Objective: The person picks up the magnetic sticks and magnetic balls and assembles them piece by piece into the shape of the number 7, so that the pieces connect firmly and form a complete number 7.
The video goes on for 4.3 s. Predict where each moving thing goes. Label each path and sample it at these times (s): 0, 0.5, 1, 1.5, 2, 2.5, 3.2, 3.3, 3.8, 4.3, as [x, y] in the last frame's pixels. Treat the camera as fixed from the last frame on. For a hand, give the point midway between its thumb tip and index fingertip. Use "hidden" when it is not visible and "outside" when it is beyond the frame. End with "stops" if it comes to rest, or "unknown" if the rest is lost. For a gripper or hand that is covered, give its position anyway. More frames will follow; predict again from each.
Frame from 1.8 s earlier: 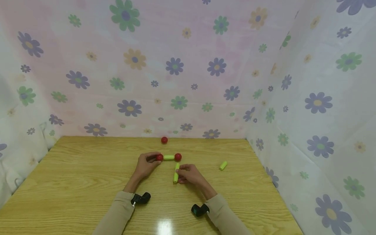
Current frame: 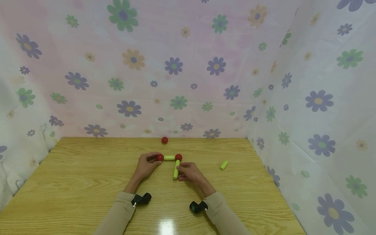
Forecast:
right hand: [180, 167] [180, 167] [182, 168] [184, 170] [188, 172] [200, 164] [225, 154] [228, 155] [231, 162] [228, 163]

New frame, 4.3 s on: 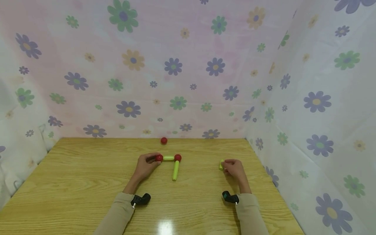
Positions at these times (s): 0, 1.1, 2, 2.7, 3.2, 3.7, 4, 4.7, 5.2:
short lime-green magnetic stick: [222, 165] [218, 164] [211, 170] [195, 177] [188, 181] [182, 186] [181, 185] [177, 188] [176, 186]
right hand: [227, 163] [222, 166] [216, 169] [199, 176] [192, 181] [185, 185] [185, 184] [180, 188] [179, 187]

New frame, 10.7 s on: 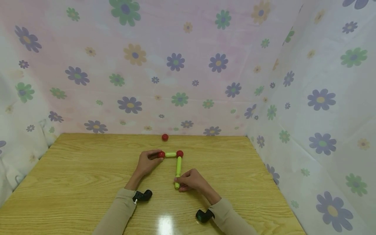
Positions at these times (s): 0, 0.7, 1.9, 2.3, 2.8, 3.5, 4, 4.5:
long lime-green magnetic stick: [179, 166] [178, 165] [183, 163] stops
short lime-green magnetic stick: [177, 181] [176, 181] [181, 177] stops
red magnetic ball: [165, 138] [165, 138] [165, 138] [165, 138] [165, 138] [165, 137] [161, 139] [156, 151]
red magnetic ball: [162, 155] [161, 154] [167, 152] stops
short lime-green magnetic stick: [171, 154] [171, 154] [176, 152] stops
red magnetic ball: [180, 154] [180, 154] [185, 151] stops
left hand: [165, 155] [164, 154] [162, 152] [161, 151] [161, 143] [169, 138] [166, 140] [160, 151]
right hand: [179, 183] [177, 181] [183, 177] stops

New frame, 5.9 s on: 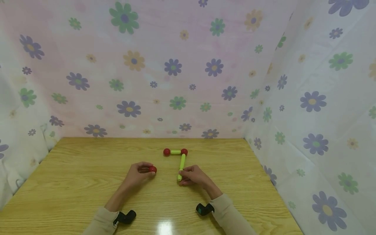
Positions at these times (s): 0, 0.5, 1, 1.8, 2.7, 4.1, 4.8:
red magnetic ball: [153, 170] [159, 176] [162, 180] [169, 181] [173, 183] stops
left hand: [157, 170] [162, 176] [167, 179] [173, 181] [178, 182] stops

